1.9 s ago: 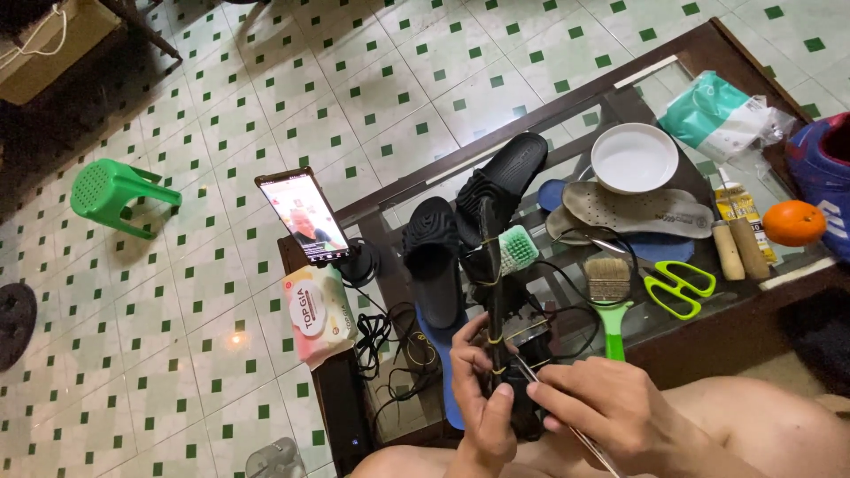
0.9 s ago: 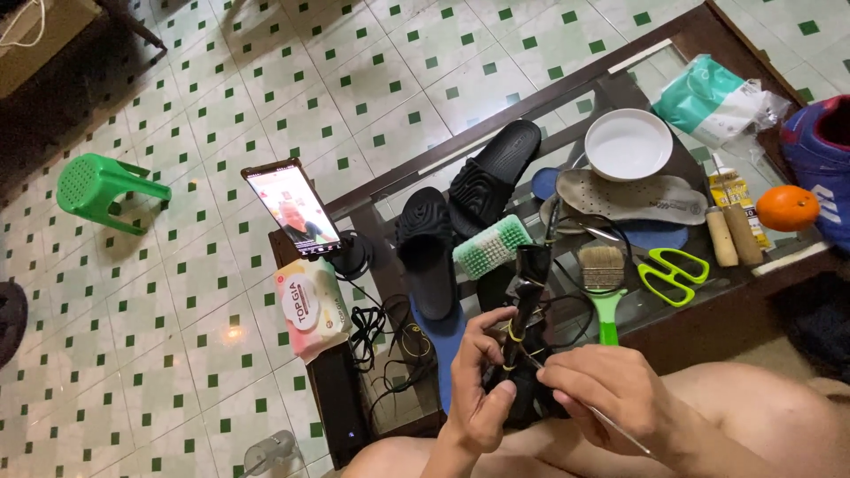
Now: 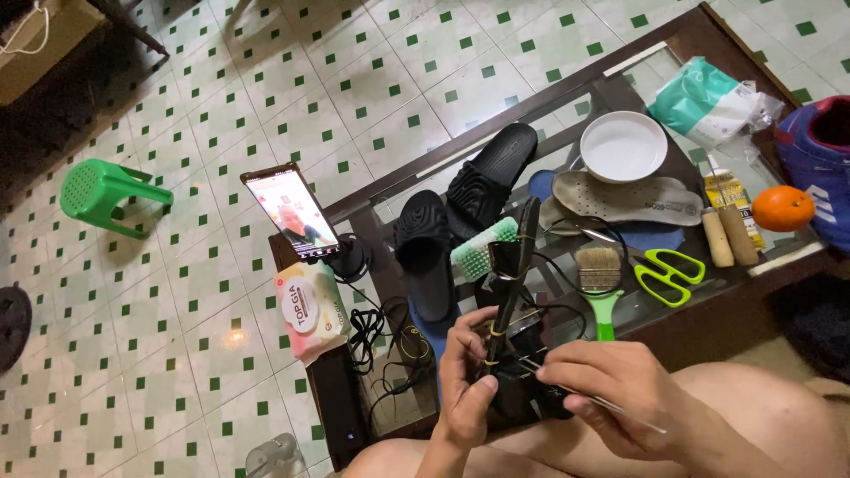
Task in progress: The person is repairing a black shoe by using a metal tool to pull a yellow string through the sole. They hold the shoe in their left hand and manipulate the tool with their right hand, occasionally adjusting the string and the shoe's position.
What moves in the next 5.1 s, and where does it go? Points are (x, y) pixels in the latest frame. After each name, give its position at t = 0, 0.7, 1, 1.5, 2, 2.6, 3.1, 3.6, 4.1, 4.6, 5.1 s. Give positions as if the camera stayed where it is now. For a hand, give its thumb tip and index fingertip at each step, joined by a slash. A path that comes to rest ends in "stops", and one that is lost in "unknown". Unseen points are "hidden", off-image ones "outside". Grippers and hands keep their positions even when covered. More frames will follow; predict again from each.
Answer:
black sandal wrapped with yellow bands: (509, 303) (517, 309) (521, 312) (520, 317) (508, 304) (504, 301) (506, 300) (505, 300) stops
metal tweezers: (591, 396) (585, 399) (577, 399) (591, 396) (593, 397) (608, 376) (617, 362) (616, 357) (608, 355) stops
left hand: (491, 384)/(484, 359) (497, 390)/(487, 365) (499, 393)/(491, 367) (501, 389)/(495, 366) (494, 383)/(487, 359) (489, 385)/(483, 358) (490, 383)/(483, 359) (490, 380)/(483, 356) (480, 372)/(476, 350) stops
right hand: (563, 400)/(545, 378) (558, 401)/(541, 377) (548, 399)/(535, 374) (562, 374)/(553, 361) (563, 368)/(553, 360) (581, 347)/(570, 340) (586, 336)/(579, 330) (584, 333)/(577, 327) (579, 334)/(575, 330) (576, 335)/(569, 331) (574, 335)/(568, 331)

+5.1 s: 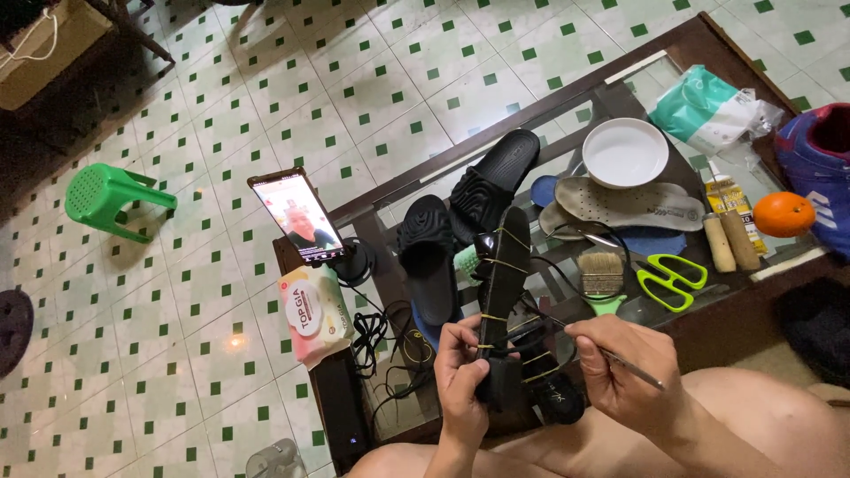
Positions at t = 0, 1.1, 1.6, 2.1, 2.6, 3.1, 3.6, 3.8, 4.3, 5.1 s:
metal tweezers: (607, 352) (596, 350) (594, 349) (589, 349) stops
left hand: (482, 371)/(477, 347) (477, 363)/(473, 342) (475, 359)/(472, 342) (475, 357)/(472, 342) (476, 354)/(473, 338) stops
right hand: (578, 337)/(572, 332) (569, 336)/(566, 331) (568, 337)/(565, 332) (563, 339)/(560, 334) (562, 340)/(562, 335) (560, 340)/(560, 335) (559, 341)/(559, 335) (560, 340)/(560, 335) (559, 340)/(558, 334) (571, 334)/(568, 325)

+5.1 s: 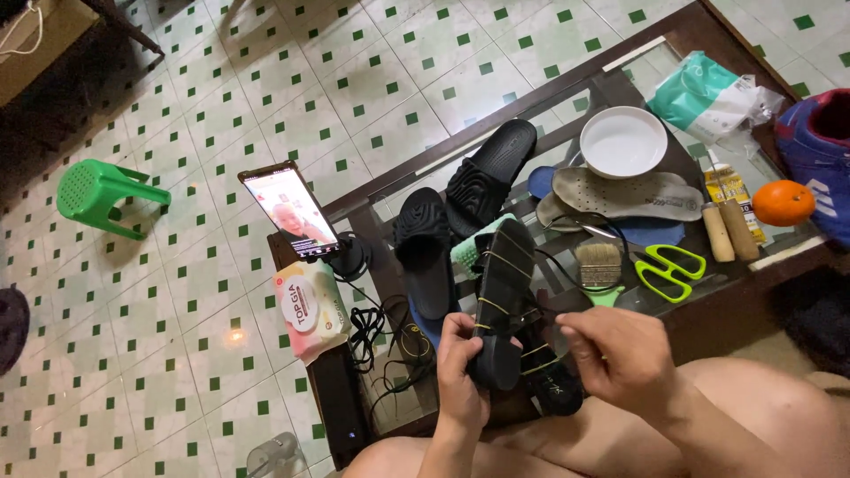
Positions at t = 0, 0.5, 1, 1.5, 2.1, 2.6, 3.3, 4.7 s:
black sandal wrapped with yellow bands: (501, 300) (498, 296) (499, 295) (495, 292) (500, 295) (495, 296) (500, 299) (483, 299)
metal tweezers: (584, 340) (580, 344) (576, 349) (571, 354) (634, 362) (585, 385) (559, 377) (552, 372)
left hand: (474, 345)/(473, 329) (466, 344)/(470, 330) (466, 347)/(471, 333) (467, 354)/(468, 334) (474, 377)/(468, 349) (473, 379)/(469, 353) (470, 382)/(467, 354) (457, 378)/(458, 359)
right hand: (568, 330)/(565, 321) (576, 303)/(564, 292) (526, 338)/(514, 312) (592, 370)/(585, 358) (621, 372)/(603, 359) (581, 391)/(563, 379) (569, 386)/(541, 372) (571, 378)/(537, 365)

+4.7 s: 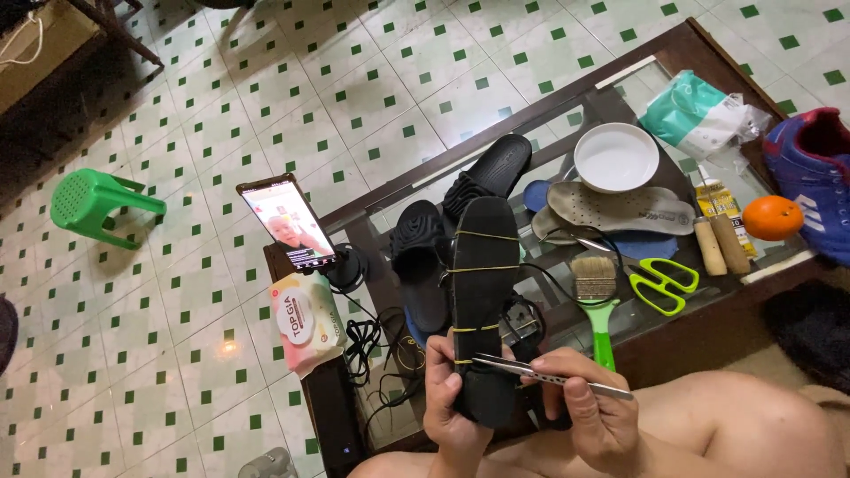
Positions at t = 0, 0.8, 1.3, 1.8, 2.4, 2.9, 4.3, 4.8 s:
black sandal wrapped with yellow bands: (483, 303) (501, 308) (484, 300) (493, 302) (499, 306) (508, 309) (492, 304) (509, 308)
metal tweezers: (551, 376) (631, 300) (563, 387) (551, 386) (549, 383) (544, 396) (544, 369) (552, 379)
right hand: (570, 382)/(536, 368) (643, 326)/(637, 312) (585, 392)/(559, 379) (568, 394)/(540, 375) (569, 392)/(538, 374) (549, 408)/(538, 390) (572, 373)/(536, 360) (555, 391)/(546, 372)

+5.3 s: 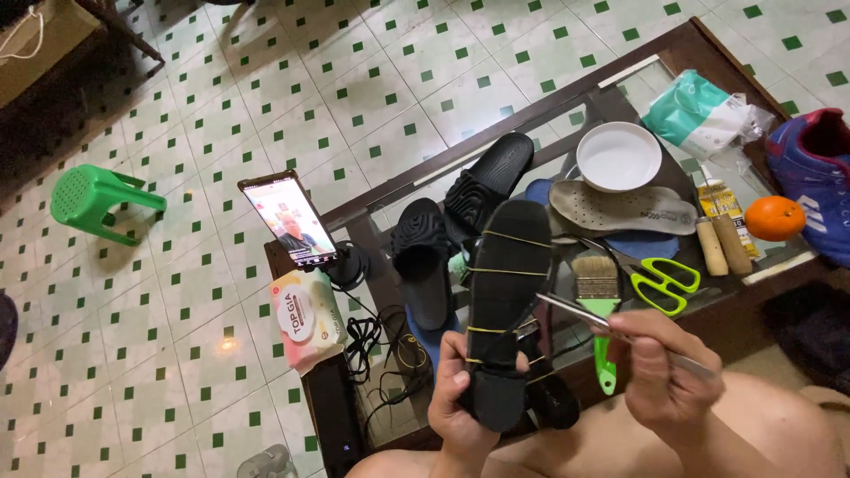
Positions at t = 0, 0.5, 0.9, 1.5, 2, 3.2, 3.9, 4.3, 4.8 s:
black sandal wrapped with yellow bands: (503, 309) (483, 302) (485, 301) (492, 303) (523, 312) (490, 303) (504, 305) (513, 309) (485, 301)
metal tweezers: (624, 335) (643, 308) (548, 379) (537, 379) (646, 290) (560, 361) (541, 384) (654, 279) (679, 335)
left hand: (465, 378)/(469, 360) (451, 369)/(457, 347) (454, 368)/(458, 350) (460, 371)/(466, 352) (480, 385)/(482, 364) (457, 373)/(461, 352) (465, 372)/(470, 352) (475, 374)/(477, 356) (451, 367)/(455, 347)
right hand: (637, 340)/(618, 325) (684, 339)/(661, 315) (566, 394)/(537, 379) (548, 390)/(533, 376) (656, 310)/(656, 301) (589, 369)/(558, 353) (549, 398)/(540, 383) (672, 305)/(670, 302) (763, 360)/(735, 351)

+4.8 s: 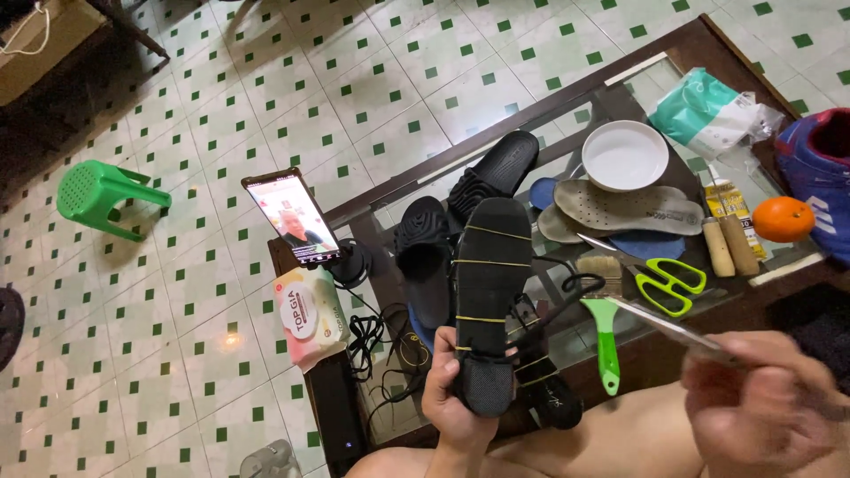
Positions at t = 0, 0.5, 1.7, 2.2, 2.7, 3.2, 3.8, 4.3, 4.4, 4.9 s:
black sandal wrapped with yellow bands: (489, 300) (492, 302) (509, 308) (529, 315) (538, 321) (542, 325) (545, 326) (537, 322) (539, 322) (546, 332)
metal tweezers: (684, 336) (590, 372) (590, 353) (586, 388) (585, 406) (576, 421) (666, 323) (597, 402) stops
left hand: (455, 365)/(459, 345) (459, 366)/(465, 348) (473, 376)/(476, 358) (480, 382)/(484, 361) (485, 384)/(489, 360) (490, 384)/(496, 361) (493, 378)/(496, 358) (481, 374)/(489, 354) (481, 375)/(490, 353) (490, 378)/(498, 356)
right hand: (769, 362)/(741, 352) (620, 375)/(594, 362) (604, 362)/(588, 349) (554, 392)/(548, 379) (551, 405)/(546, 388) (546, 409)/(543, 393) (633, 303)/(632, 296) (563, 398)/(557, 381) (559, 395)/(551, 380) (562, 389)/(554, 379)

